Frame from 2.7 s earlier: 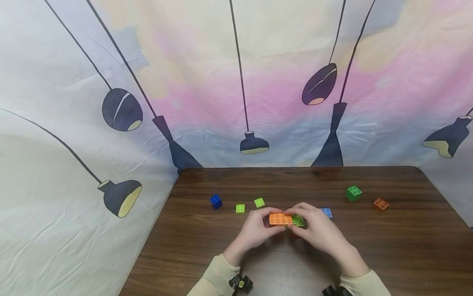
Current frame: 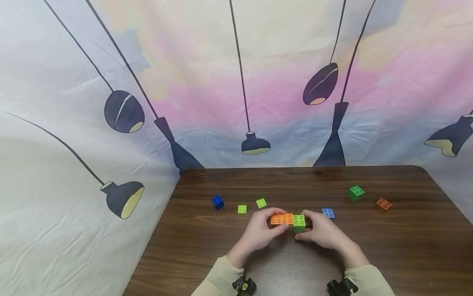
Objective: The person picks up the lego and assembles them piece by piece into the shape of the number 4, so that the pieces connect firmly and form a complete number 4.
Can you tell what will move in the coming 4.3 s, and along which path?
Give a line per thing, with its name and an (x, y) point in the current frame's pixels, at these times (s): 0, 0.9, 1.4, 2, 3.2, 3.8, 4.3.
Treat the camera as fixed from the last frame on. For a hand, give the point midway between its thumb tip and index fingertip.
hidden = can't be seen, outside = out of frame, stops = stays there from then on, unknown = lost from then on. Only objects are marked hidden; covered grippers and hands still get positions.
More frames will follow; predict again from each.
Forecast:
left hand: (282, 220) (282, 221) (281, 218) (279, 217) (278, 219) (277, 217) (245, 207)

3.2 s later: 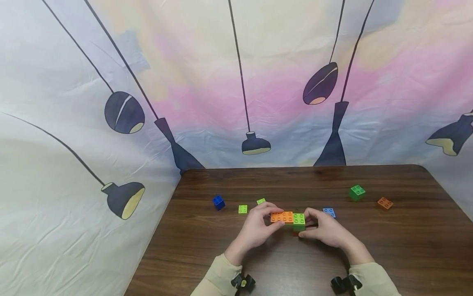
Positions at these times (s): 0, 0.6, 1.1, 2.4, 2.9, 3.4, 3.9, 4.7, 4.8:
small lime green lego plate: (242, 210) (242, 210) (242, 210) (242, 209) (242, 209) (243, 210) (244, 208) (253, 209) (254, 209)
left hand: (279, 219) (278, 217) (245, 207) (237, 211) (237, 211) (237, 211) (238, 209) (247, 210) (249, 211)

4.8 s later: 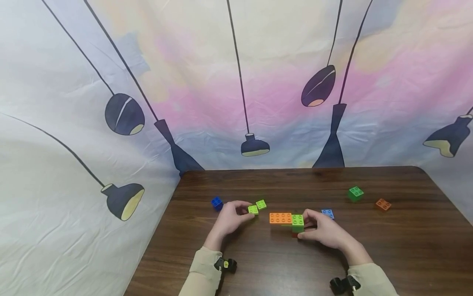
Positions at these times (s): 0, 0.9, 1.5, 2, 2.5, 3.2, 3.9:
small lime green lego plate: (253, 210) (268, 219) (274, 225) stops
left hand: (248, 212) (264, 222) (267, 222) (269, 221) (270, 222) (268, 221) (271, 217)

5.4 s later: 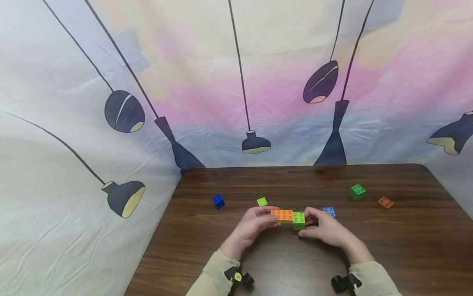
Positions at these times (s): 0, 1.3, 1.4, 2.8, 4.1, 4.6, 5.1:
left hand: (274, 215) (272, 214) (269, 212) (253, 206) (257, 205) stops

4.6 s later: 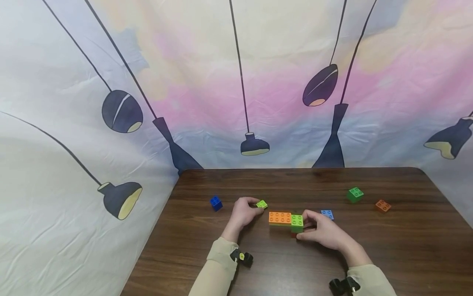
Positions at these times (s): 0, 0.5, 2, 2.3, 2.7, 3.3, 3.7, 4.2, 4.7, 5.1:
small lime green lego plate: (262, 205) (261, 206) (264, 197) (269, 194) (280, 201) (291, 212) (295, 217) stops
left hand: (256, 207) (256, 208) (258, 199) (263, 197) (275, 204) (286, 215) (290, 219) stops

